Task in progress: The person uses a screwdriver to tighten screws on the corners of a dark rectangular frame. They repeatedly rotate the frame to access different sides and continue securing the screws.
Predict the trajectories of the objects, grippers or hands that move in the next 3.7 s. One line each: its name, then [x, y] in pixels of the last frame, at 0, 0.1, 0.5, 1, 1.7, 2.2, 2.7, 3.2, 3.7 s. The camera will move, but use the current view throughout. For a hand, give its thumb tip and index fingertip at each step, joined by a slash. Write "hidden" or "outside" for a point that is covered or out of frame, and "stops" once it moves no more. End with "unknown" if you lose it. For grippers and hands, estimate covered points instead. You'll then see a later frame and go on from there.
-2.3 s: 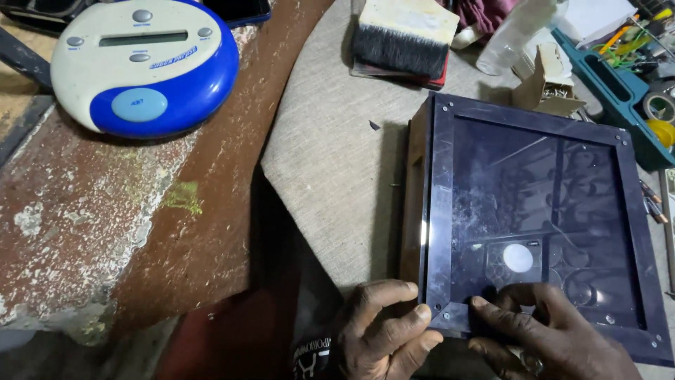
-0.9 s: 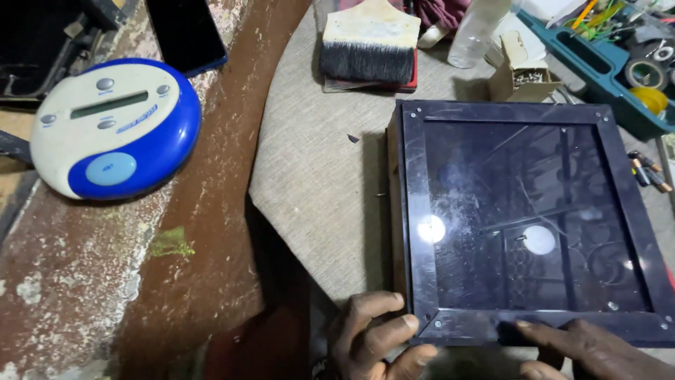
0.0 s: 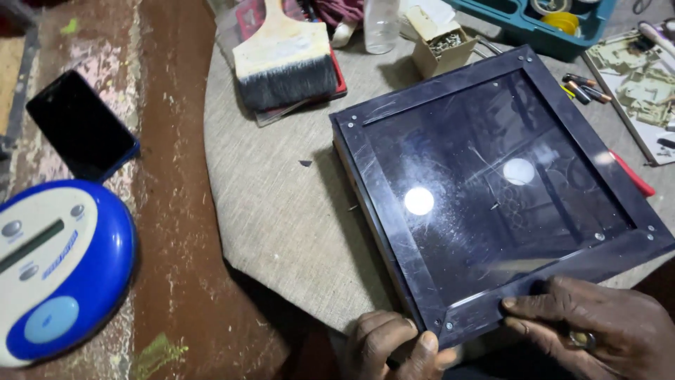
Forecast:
clear-handled screwdriver: [579, 339] [579, 339] [576, 343] [588, 346] [638, 356] outside outside outside outside
left hand: [455, 344]/[430, 335] [456, 343]/[432, 334] [457, 350]/[433, 339] [456, 340]/[437, 328] [388, 332]/[385, 329] [428, 313]/[429, 301] [419, 322]/[413, 316] [436, 325]/[441, 309] [424, 327]/[426, 307]
right hand: [515, 327]/[502, 299] [514, 327]/[503, 300] [510, 330]/[506, 301] [527, 346]/[514, 324] [617, 366]/[583, 334] outside outside outside unknown

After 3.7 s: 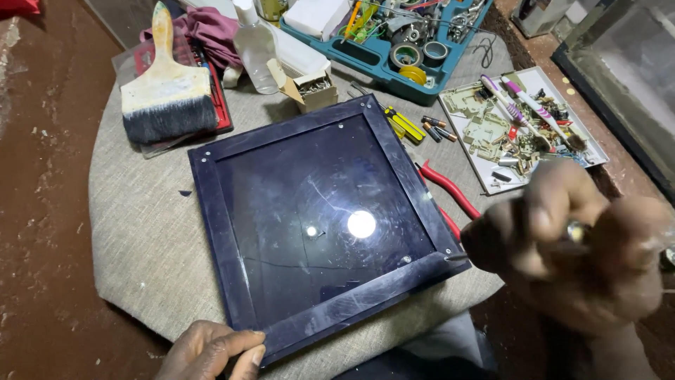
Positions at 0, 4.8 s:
clear-handled screwdriver: [548, 236] [559, 275]
left hand: [257, 353]/[259, 334] [451, 269]/[445, 264]
right hand: [653, 223]/[545, 238] [613, 305]/[631, 240]

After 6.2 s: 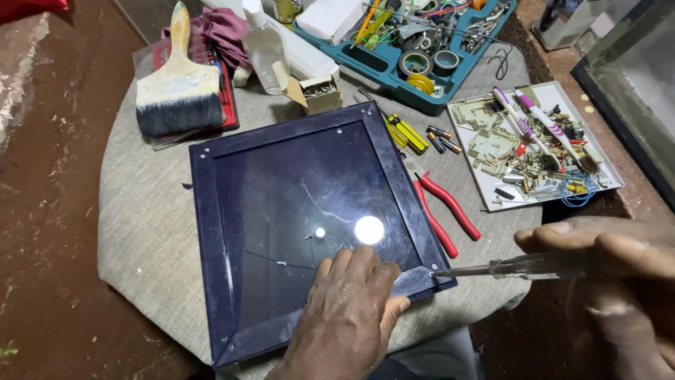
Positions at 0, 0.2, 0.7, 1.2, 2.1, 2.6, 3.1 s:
clear-handled screwdriver: [522, 268] [517, 268] [525, 268] [515, 271] [551, 249] [517, 275] hidden
dark mitred frame strip: [327, 317] [327, 317] [327, 317] [327, 317] [327, 317] [282, 293] [283, 234]
left hand: [407, 303]/[395, 272] [407, 303]/[395, 275] [408, 303]/[395, 278] [406, 302]/[393, 280] [408, 307]/[394, 277] [359, 250]/[344, 242] [340, 221]/[350, 221]
right hand: [608, 293]/[605, 237] [585, 285]/[611, 249] [616, 297]/[623, 220] [560, 299]/[587, 238] [625, 276]/[613, 230] [538, 225]/[538, 189] [402, 232]/[395, 207]

